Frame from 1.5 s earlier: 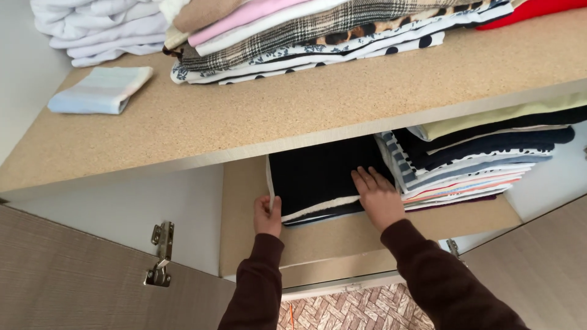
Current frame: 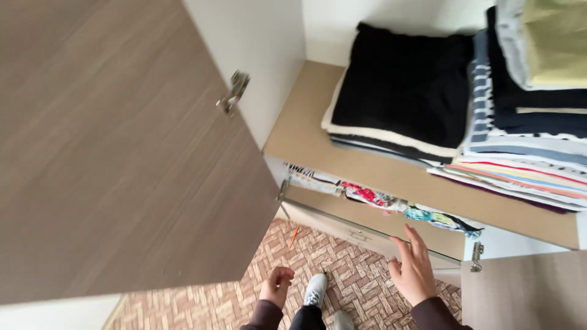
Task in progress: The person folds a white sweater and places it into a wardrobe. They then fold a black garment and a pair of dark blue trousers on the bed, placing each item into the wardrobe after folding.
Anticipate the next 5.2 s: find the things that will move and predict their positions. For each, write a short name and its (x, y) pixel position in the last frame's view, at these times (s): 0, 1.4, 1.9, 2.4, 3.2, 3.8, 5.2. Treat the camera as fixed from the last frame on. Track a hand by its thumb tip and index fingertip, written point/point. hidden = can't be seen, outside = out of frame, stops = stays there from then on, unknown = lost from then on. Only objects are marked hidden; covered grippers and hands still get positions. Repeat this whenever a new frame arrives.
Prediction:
left hand: (285, 278)/(291, 276) outside outside outside outside outside outside
right hand: (393, 258)/(394, 239) outside outside outside outside outside outside

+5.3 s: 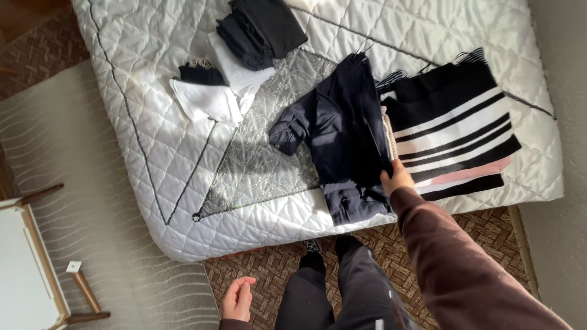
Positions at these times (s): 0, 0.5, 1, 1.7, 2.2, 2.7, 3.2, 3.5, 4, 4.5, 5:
dark navy trousers: (344, 138) (350, 171) (379, 249) outside outside outside outside outside outside outside outside
left hand: (245, 282)/(254, 281) (260, 261)/(269, 262) (242, 247)/(250, 249) (321, 304)/(331, 289) outside outside outside outside outside outside outside
right hand: (382, 174)/(389, 167) (373, 212)/(366, 197) (394, 301)/(373, 289) outside outside outside outside outside outside outside outside

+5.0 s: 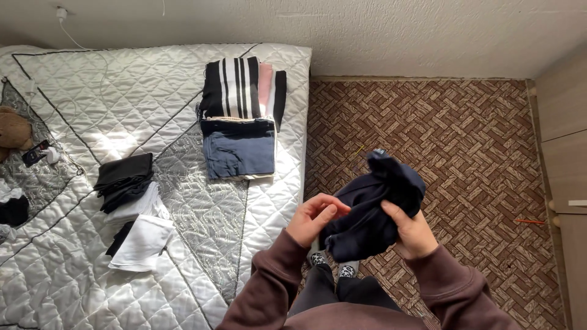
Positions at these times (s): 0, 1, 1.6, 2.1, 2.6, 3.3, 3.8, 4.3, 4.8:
dark navy trousers: (371, 209) (335, 230) (323, 221) (337, 215) (360, 203) (325, 214) (325, 220) (347, 220) (358, 220)
left hand: (338, 205)/(345, 204) (358, 220)/(361, 227) (304, 210)/(308, 202) (310, 218)/(314, 219) (302, 216)/(308, 223) (336, 219)/(339, 216) (334, 221)/(339, 220) (332, 226)/(329, 203) (328, 220)/(332, 209)
right hand: (378, 203)/(381, 189) (356, 241)/(353, 225) (371, 244)/(371, 241) (373, 210)/(367, 216) (404, 180)/(397, 183) (345, 223)/(340, 221) (349, 229)/(339, 223) (373, 225)/(360, 221) (384, 218)/(373, 214)

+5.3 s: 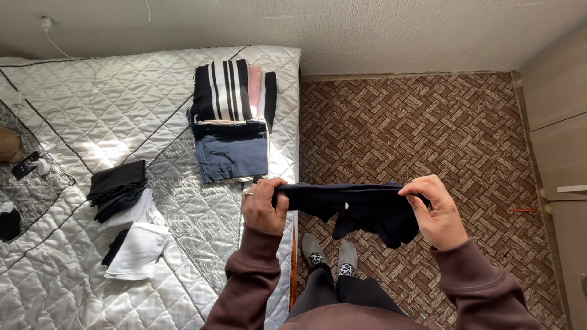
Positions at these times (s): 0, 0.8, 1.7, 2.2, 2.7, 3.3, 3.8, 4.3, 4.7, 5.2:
dark navy trousers: (358, 207) (320, 195) (327, 200) (366, 195) (394, 192) (327, 184) (337, 184) (331, 200) (275, 226) (128, 221)
left hand: (283, 191)/(287, 186) (301, 192)/(307, 183) (310, 200)/(322, 186) (330, 194)/(343, 180) (349, 190)/(363, 176) (276, 188)/(280, 173) (183, 201)/(190, 190) (153, 247)/(154, 238) (85, 316)/(92, 303) outside
right hand: (410, 193)/(400, 192) (352, 230)/(343, 212) (358, 220)/(360, 215) (338, 247)/(341, 229) (323, 248)/(350, 221) (393, 198)/(390, 193) (467, 146)/(460, 136) (478, 127)/(458, 114) (419, 113)/(407, 100) (245, 79)/(227, 63)

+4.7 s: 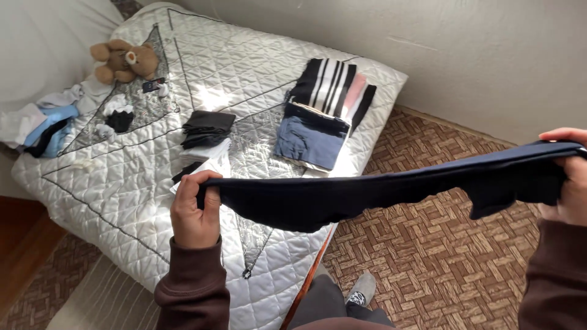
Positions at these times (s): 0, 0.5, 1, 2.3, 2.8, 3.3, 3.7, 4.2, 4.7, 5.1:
dark navy trousers: (371, 191) (247, 141) (214, 190) (242, 205) (271, 217) (263, 219) stops
left hand: (212, 183)/(218, 178) (136, 123)/(138, 115) (145, 235)/(153, 225) (236, 264)/(234, 262) (276, 281)/(278, 286) (232, 267)/(235, 276) (232, 277)/(233, 277) (237, 261)/(237, 261) (251, 255)/(248, 257) (245, 246)/(245, 250)
right hand: (549, 155)/(542, 139) (388, 70)/(383, 51) (342, 207)/(336, 206) (226, 276)/(224, 277) (286, 253)/(276, 240) (286, 251)/(283, 243) (287, 251)/(284, 245) (287, 253)/(287, 245) (288, 252)/(293, 244) (283, 249)/(288, 241)

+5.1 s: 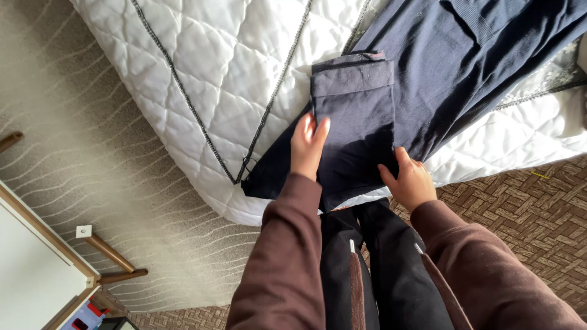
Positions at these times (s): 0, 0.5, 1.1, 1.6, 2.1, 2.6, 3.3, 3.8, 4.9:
dark navy trousers: (404, 92) (397, 102) (397, 104) (401, 108) (414, 94) (420, 90) (392, 106) (389, 107) (480, 39)
left hand: (330, 121)/(319, 115) (292, 178)/(288, 175) (358, 218)/(349, 214) (306, 196)/(298, 196) (280, 185)/(277, 184) (280, 189)/(276, 182) (273, 192)/(273, 182) (263, 192)/(275, 178) (383, 62)/(369, 62)
right hand: (380, 170)/(395, 160) (378, 170)/(382, 157) (383, 168)/(388, 156) (364, 207)/(341, 194) (486, 110)/(498, 96) outside (464, 134)/(429, 117) (375, 200)/(359, 178) (506, 111)/(511, 109)

